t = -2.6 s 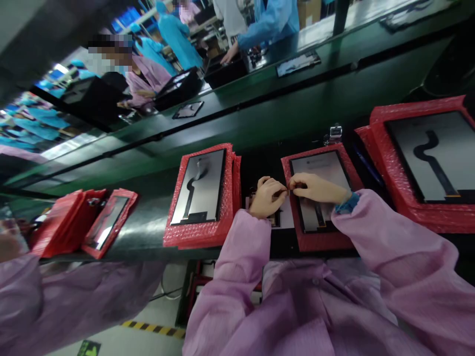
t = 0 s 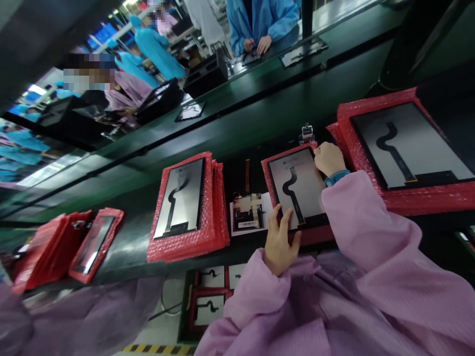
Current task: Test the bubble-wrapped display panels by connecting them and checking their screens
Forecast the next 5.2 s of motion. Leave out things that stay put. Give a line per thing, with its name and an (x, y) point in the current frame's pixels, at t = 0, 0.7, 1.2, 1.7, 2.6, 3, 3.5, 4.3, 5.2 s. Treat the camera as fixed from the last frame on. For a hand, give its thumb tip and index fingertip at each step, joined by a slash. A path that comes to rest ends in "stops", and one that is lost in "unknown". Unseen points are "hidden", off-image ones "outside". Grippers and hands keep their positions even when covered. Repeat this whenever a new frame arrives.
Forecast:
display panel on red bubble wrap: (299, 189) (292, 179) (200, 191) (175, 202) stops
display panel with black ribbon: (407, 144) (407, 144) (407, 144) (407, 144) (407, 144) (407, 144) (394, 185) (318, 205) (304, 193)
red bubble wrap sleeve: (402, 151) (402, 151) (402, 151) (402, 151) (402, 151) (402, 151) (388, 186) (313, 208) (302, 200)
left hand: (298, 231)/(292, 210) (277, 216)/(268, 202) (167, 226)/(169, 225) (139, 230)/(136, 230) (279, 237)/(284, 232) (283, 231)/(290, 230) (398, 212)/(378, 198) (287, 222)/(277, 207) (294, 239)/(291, 220)
right hand: (313, 151)/(313, 152) (304, 136)/(306, 135) (288, 151)/(283, 144) (286, 161)/(284, 157) (325, 199)/(323, 183) (379, 186)/(377, 186) (379, 245)/(371, 240) (357, 234)/(354, 216) (321, 225)/(318, 208)

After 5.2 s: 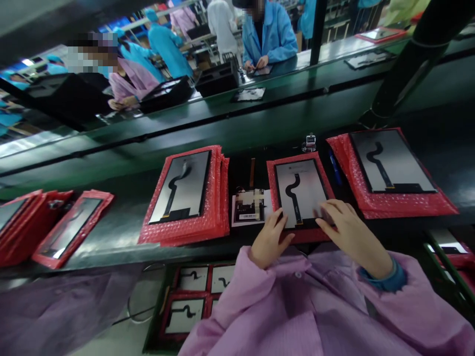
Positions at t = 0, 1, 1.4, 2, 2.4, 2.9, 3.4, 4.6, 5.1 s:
orange tester ribbon cable: (252, 172) (249, 159) (250, 160) (265, 170) (268, 175) (271, 183) stops
left hand: (292, 232)/(289, 215) (252, 161)/(245, 155) (253, 159)/(255, 161) (265, 169)/(269, 172) (267, 175)/(270, 181) (268, 181)/(270, 186) (271, 185)/(272, 191) stops
right hand: (319, 218)/(316, 205) (286, 198)/(287, 170) (286, 197)/(287, 174) (288, 191)/(283, 176) (286, 182)/(283, 168) (277, 186)/(284, 195) (278, 186)/(281, 192) stops

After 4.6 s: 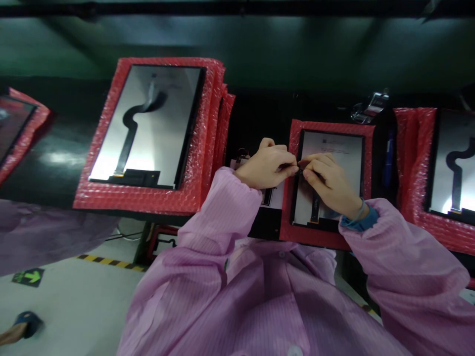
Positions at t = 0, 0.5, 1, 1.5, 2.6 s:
orange tester ribbon cable: (295, 164) (297, 164) (280, 156) stops
left hand: (295, 168)/(290, 175) (298, 169)/(294, 173) (268, 161)/(273, 158) (271, 201)/(271, 186) (302, 222)/(301, 208)
right hand: (305, 170)/(303, 179) (305, 171)/(305, 179) (320, 160)/(305, 164) (356, 156)/(345, 154) (382, 235)/(390, 213)

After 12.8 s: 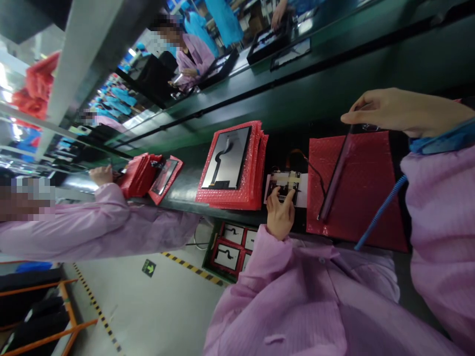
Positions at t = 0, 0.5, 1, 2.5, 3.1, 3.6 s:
display panel with black ribbon: (336, 173) (337, 173) (364, 179) (344, 176) stops
orange tester ribbon cable: (296, 152) (296, 152) (296, 152) (296, 152) (307, 169) (308, 168)
left hand: (289, 203)/(293, 191) (300, 207)/(298, 191) (312, 222)/(312, 200) (307, 179)/(314, 178) (306, 167)/(307, 171) (308, 170)/(307, 175)
right hand: (336, 115)/(348, 120) (342, 120)/(352, 113) (398, 126)/(407, 108) (362, 242)/(357, 245) (314, 171)/(313, 173) (312, 172)/(314, 173)

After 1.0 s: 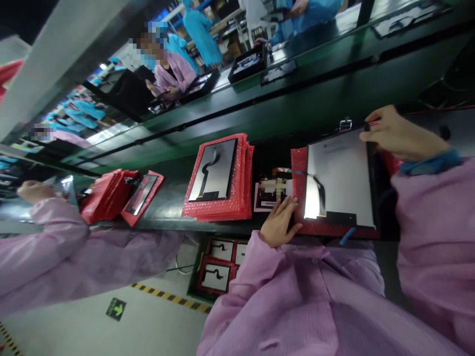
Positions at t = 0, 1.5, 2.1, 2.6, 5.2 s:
display panel with black ribbon: (340, 180) (324, 179) (324, 179) (324, 179) (264, 175)
red bubble wrap sleeve: (334, 193) (334, 193) (334, 193) (334, 193) (268, 194)
orange tester ribbon cable: (283, 170) (283, 170) (291, 174) (292, 173) hidden
left hand: (301, 224)/(299, 203) (293, 184)/(298, 182) (290, 173)/(292, 177) (292, 175)/(292, 180) (238, 191)/(235, 190)
right hand: (359, 136)/(363, 121) (344, 231)/(341, 236) (298, 176)/(297, 178) (297, 177)/(298, 178) (347, 129)/(346, 124)

